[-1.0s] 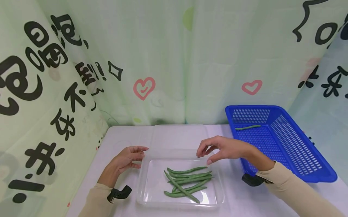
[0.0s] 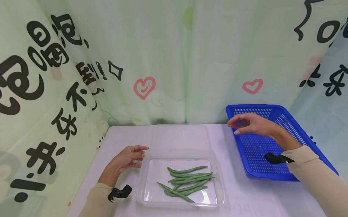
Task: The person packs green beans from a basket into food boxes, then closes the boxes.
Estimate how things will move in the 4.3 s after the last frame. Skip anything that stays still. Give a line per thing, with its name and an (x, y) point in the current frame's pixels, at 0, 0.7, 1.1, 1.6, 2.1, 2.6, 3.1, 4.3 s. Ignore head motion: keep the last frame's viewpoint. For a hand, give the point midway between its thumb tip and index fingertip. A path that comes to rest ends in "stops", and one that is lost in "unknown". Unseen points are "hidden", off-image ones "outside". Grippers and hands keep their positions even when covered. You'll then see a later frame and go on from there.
green bean: (246, 128) (246, 128) (246, 128) (249, 127) (249, 127) (249, 132) (249, 129) (239, 124)
right hand: (235, 128) (245, 125) (247, 125) (253, 127) (254, 128) (255, 132) (258, 130) (248, 127)

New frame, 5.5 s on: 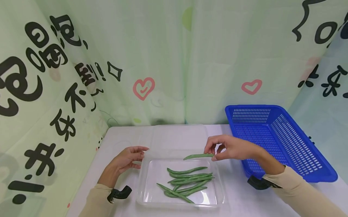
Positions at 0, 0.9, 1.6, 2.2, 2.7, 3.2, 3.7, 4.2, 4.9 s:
green bean: (199, 156) (195, 191) stops
translucent plastic box lid: (179, 139) (179, 139) (179, 139) (179, 139) (179, 139) (179, 137) (179, 128) (180, 125) (179, 131)
left hand: (151, 152) (151, 152) (150, 139) (146, 129) (149, 131) (146, 129) (142, 123) stops
right hand: (213, 156) (197, 162) (213, 129) (220, 128) (218, 131) (218, 129) (220, 123) (222, 121) (218, 124)

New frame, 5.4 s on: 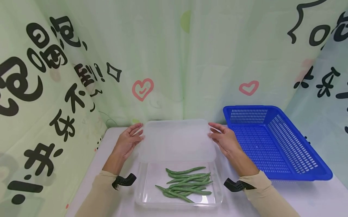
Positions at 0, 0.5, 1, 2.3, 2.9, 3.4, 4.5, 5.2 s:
translucent plastic box lid: (177, 140) (177, 147) (178, 152) (178, 172) (178, 176) stops
left hand: (147, 130) (147, 134) (149, 136) (149, 151) (149, 153) (150, 153) (147, 162) (149, 160)
right hand: (213, 128) (212, 130) (214, 132) (214, 149) (213, 151) (213, 150) (216, 162) (214, 159)

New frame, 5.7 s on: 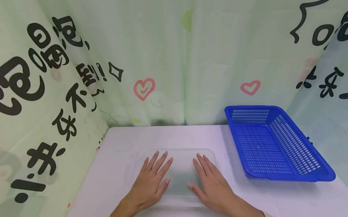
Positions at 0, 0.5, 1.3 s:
left hand: (176, 168) (180, 171) (173, 160)
right hand: (195, 170) (191, 174) (196, 160)

